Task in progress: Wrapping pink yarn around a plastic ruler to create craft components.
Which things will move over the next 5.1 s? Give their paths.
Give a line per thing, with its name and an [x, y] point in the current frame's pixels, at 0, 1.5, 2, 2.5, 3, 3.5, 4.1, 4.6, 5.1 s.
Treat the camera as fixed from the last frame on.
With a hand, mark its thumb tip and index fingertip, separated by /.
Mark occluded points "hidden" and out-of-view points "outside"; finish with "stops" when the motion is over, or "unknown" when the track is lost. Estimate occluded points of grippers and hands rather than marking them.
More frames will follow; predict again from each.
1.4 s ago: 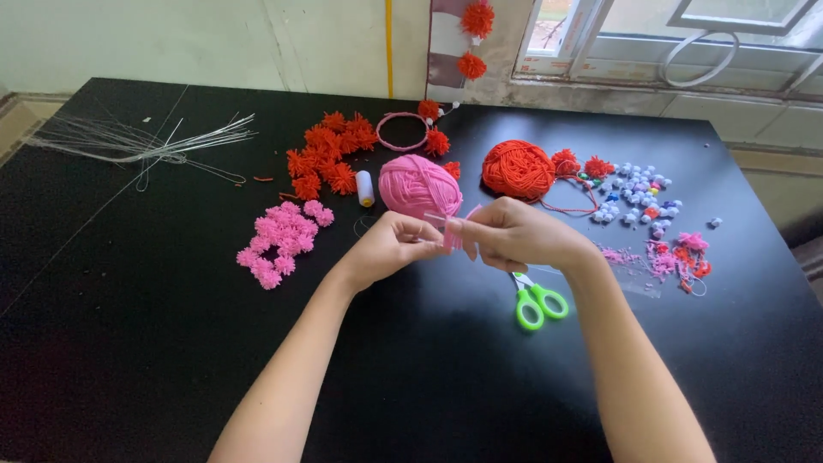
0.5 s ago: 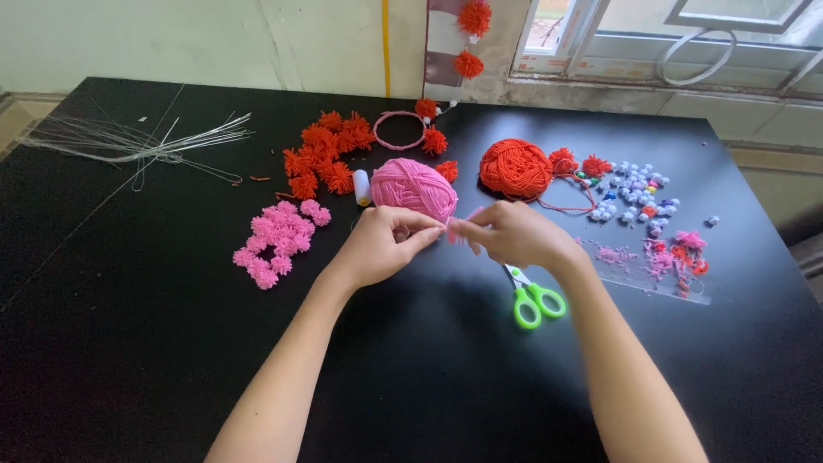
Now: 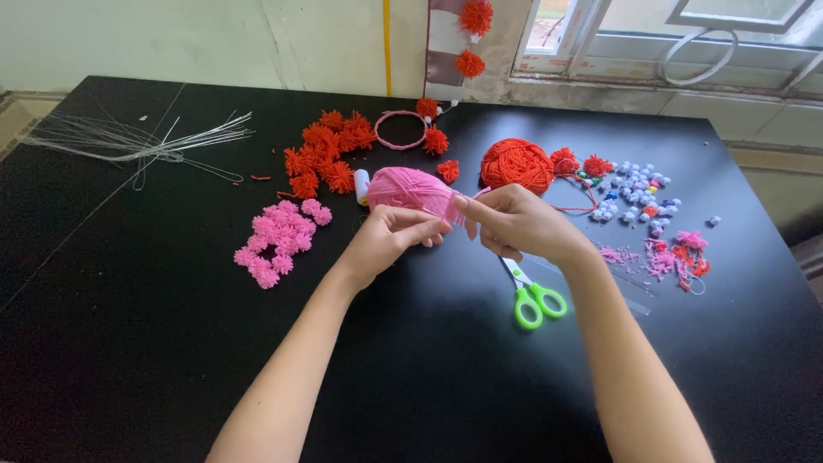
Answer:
clear plastic ruler: [543, 252] [545, 252] [546, 261] [596, 259] [577, 266] [541, 256] [576, 265] [562, 262] [539, 246]
ball of pink yarn: [410, 194] [413, 191] [413, 187] [386, 180] [391, 183] [390, 182] [390, 181] [394, 186] [400, 191]
left hand: [444, 224]/[453, 222] [445, 220]/[450, 210] [458, 241]/[462, 225] [436, 249]/[433, 248] [446, 234]/[446, 235] [437, 216]/[442, 217] [449, 267]/[430, 257] [450, 234]/[451, 231] [430, 213]/[440, 228]
right hand: [458, 203]/[469, 244] [458, 194]/[472, 237] [460, 230]/[485, 266] [461, 269]/[501, 288] [453, 224]/[477, 254] [458, 199]/[472, 244] [466, 283]/[497, 300] [451, 207]/[464, 232] [471, 187]/[474, 231]

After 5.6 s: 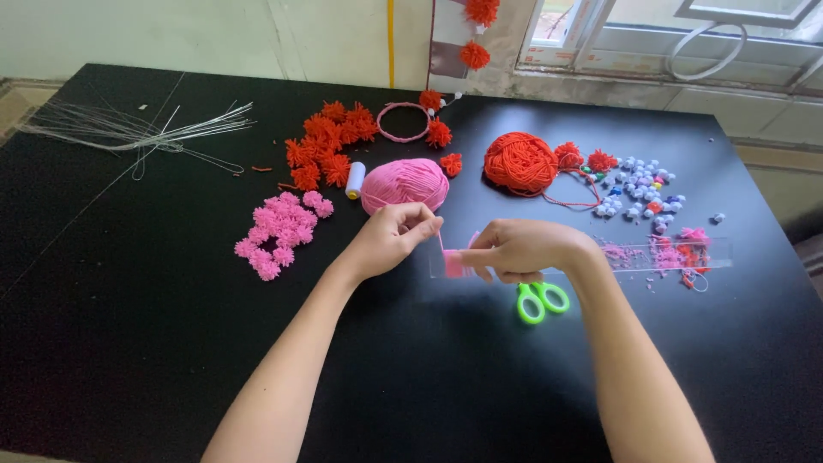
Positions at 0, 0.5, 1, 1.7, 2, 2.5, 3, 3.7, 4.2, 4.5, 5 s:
clear plastic ruler: [579, 258] [581, 258] [543, 268] [548, 266] [550, 267] [550, 266] [550, 266] [545, 270] [557, 269] [564, 267] [554, 268]
left hand: [437, 225]/[441, 235] [446, 220]/[448, 221] [440, 203]/[443, 202] [440, 218]/[445, 186] [441, 222]/[447, 187] [445, 220]/[449, 184] [455, 228]/[452, 183] [451, 226]/[450, 182] [439, 230]/[458, 218] [438, 245]/[448, 245] [447, 243]/[454, 238]
right hand: [453, 260]/[494, 284] [462, 231]/[473, 258] [446, 221]/[434, 198] [456, 213]/[442, 196] [457, 216]/[439, 200] [456, 212]/[441, 197] [456, 208]/[443, 195] [452, 205]/[441, 209] [460, 227]/[451, 239] [455, 247]/[448, 258] [454, 244]/[453, 257]

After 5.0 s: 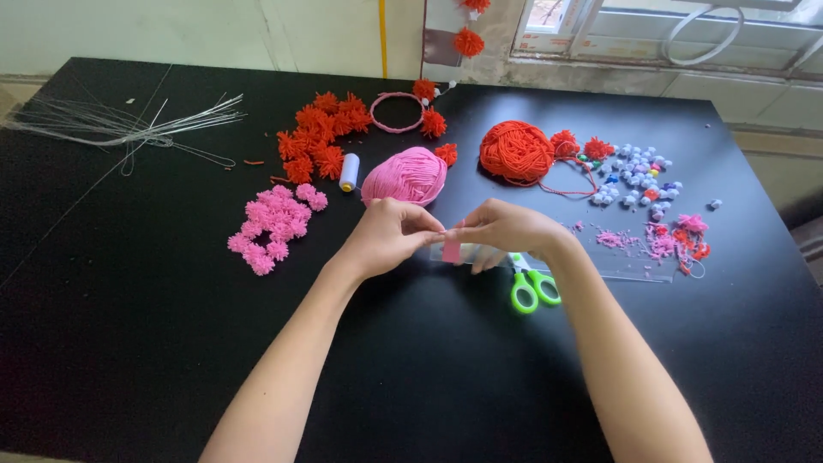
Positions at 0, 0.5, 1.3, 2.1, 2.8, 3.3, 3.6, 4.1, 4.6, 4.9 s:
clear plastic ruler: [550, 258] [543, 250] [540, 259] [536, 261] [536, 261] [534, 271] stops
left hand: [441, 236]/[449, 230] [437, 225]/[447, 216] [432, 231]/[441, 204] [439, 234]/[432, 209] [440, 229]/[432, 215] [437, 225]/[427, 211] [439, 226]/[427, 211] [438, 221]/[434, 204] [434, 219]/[447, 200] [432, 215]/[434, 207]
right hand: [449, 237]/[448, 249] [441, 215]/[445, 221] [436, 213]/[440, 224] [436, 208]/[443, 203] [443, 249]/[440, 235] [436, 216]/[436, 211] [439, 214]/[435, 220] stops

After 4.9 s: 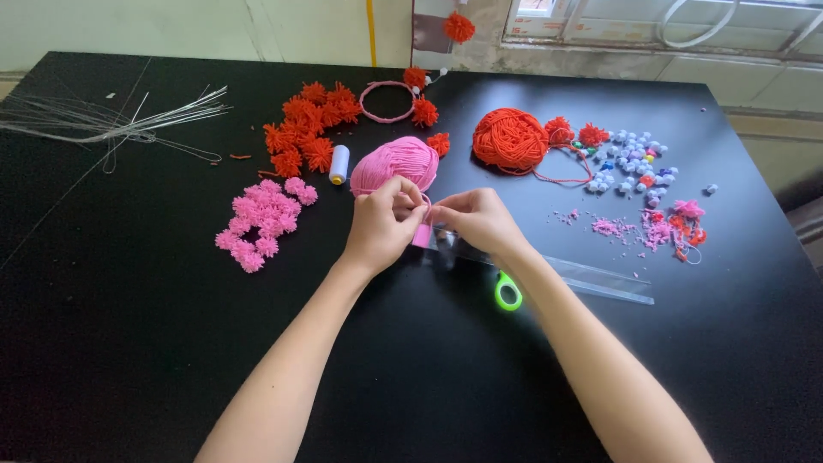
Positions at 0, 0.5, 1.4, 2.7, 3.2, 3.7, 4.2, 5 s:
clear plastic ruler: [530, 264] [530, 264] [526, 264] [527, 271] [524, 270] [522, 249] [514, 235] [514, 214]
left hand: [424, 208]/[425, 199] [426, 209]/[418, 202] [422, 216]/[411, 203] [426, 202]/[414, 192] [430, 197]/[425, 189] [415, 194]/[405, 189] [416, 196]/[405, 197] [407, 182]/[390, 189]
right hand: [429, 211]/[428, 212] [427, 213]/[428, 214] [430, 216]/[429, 215] [429, 218]/[436, 199] [430, 225]/[444, 208] [449, 227]/[458, 215] [452, 209]/[467, 206] [451, 214]/[461, 215]

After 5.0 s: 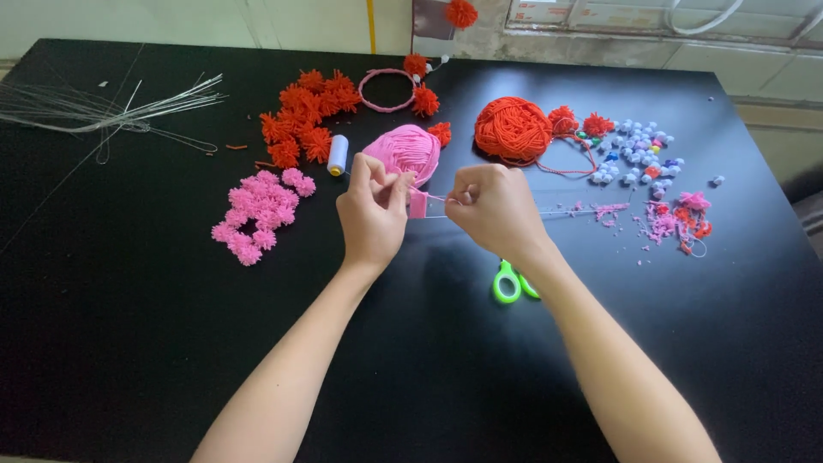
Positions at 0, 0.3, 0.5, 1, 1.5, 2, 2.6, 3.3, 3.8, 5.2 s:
clear plastic ruler: [517, 206] [514, 206] [516, 210] [512, 208] [517, 241] [526, 236] [521, 257] stops
left hand: [407, 173]/[390, 180] [408, 169]/[383, 170] [415, 174]/[393, 166] [415, 177]/[395, 170] [410, 173]/[394, 161] [411, 192]/[420, 191] [420, 190]/[407, 183] [420, 204]/[419, 179] [417, 206]/[425, 176] [417, 213]/[422, 189]
right hand: [452, 206]/[463, 207] [443, 213]/[432, 200] [433, 217]/[429, 204] [428, 210]/[422, 202] [431, 204]/[437, 212] [443, 224]/[449, 233] [438, 205]/[430, 199] [432, 214]/[432, 216] [428, 219]/[426, 216] [425, 220]/[424, 219]

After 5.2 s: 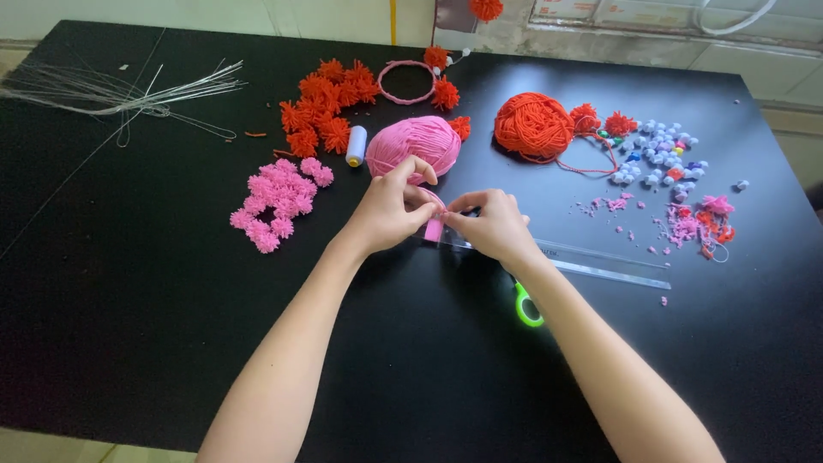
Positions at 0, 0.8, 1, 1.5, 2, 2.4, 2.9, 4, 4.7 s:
left hand: [435, 207]/[441, 183] [438, 215]/[436, 187] [443, 215]/[440, 191] [444, 215]/[433, 188] [442, 215]/[434, 194] [442, 211]/[432, 191] [441, 213]/[432, 194] [442, 207]/[435, 191] [442, 201]/[425, 180]
right hand: [443, 214]/[441, 214] [444, 215]/[440, 210] [449, 217]/[443, 212] [451, 217]/[450, 214] [460, 214]/[453, 206] stops

